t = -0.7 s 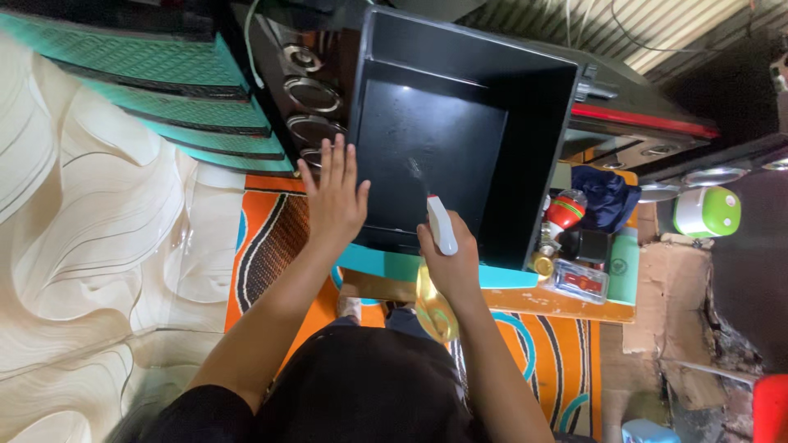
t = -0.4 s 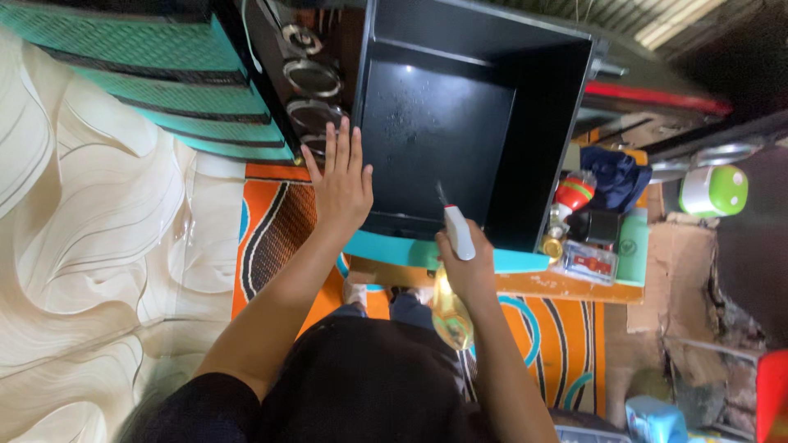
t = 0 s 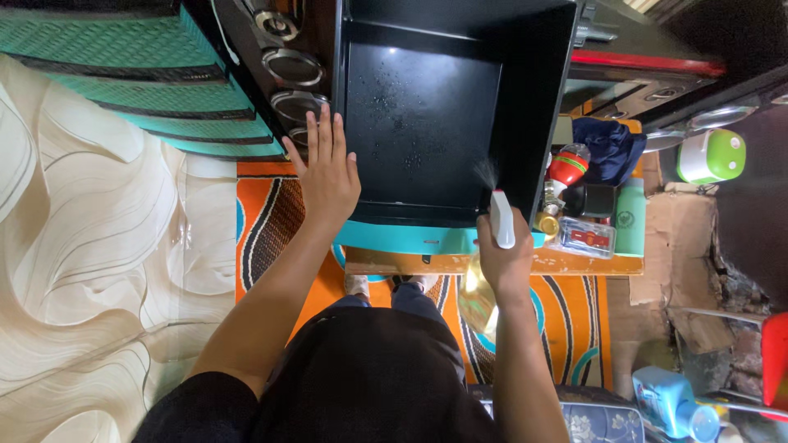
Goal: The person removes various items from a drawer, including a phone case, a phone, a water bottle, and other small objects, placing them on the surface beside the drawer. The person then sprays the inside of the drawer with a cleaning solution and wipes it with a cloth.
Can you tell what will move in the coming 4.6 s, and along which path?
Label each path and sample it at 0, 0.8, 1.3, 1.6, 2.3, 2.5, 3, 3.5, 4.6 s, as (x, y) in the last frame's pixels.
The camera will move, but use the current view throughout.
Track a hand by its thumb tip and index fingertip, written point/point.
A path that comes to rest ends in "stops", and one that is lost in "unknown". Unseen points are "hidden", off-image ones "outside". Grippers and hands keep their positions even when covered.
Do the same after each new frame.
spray bottle with yellow liquid: (486, 278) (462, 214) (436, 260) (445, 283) (433, 216) (431, 210) (498, 233) (669, 219) (666, 150)
left hand: (351, 155)/(336, 117) (346, 154)/(332, 114) (347, 156)/(331, 117) (348, 156)/(332, 117) (349, 153)/(335, 114) (349, 152)/(334, 113) (367, 159)/(337, 114) (512, 175)/(485, 127) (554, 166)/(530, 133)
right hand: (481, 215)/(491, 209) (465, 151)/(475, 143) (411, 213)/(416, 205) (424, 229)/(432, 218) (406, 159)/(414, 148) (406, 152)/(415, 141) (496, 175)/(504, 156) (694, 189)/(717, 185) (609, 172)/(647, 173)

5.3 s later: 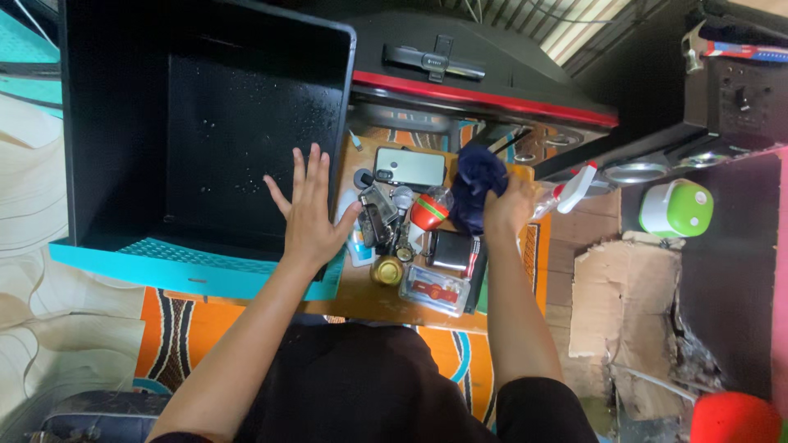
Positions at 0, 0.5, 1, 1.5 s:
navy blue cloth: (475, 185) (476, 142) (146, 142) (211, 175)
left hand: (359, 202)/(322, 153) (285, 183)/(243, 124) (90, 163)/(37, 104) (223, 236)/(275, 191)
right hand: (491, 195)/(507, 177) (502, 184)/(523, 160) (206, 170)/(210, 126) (289, 175)/(320, 132)

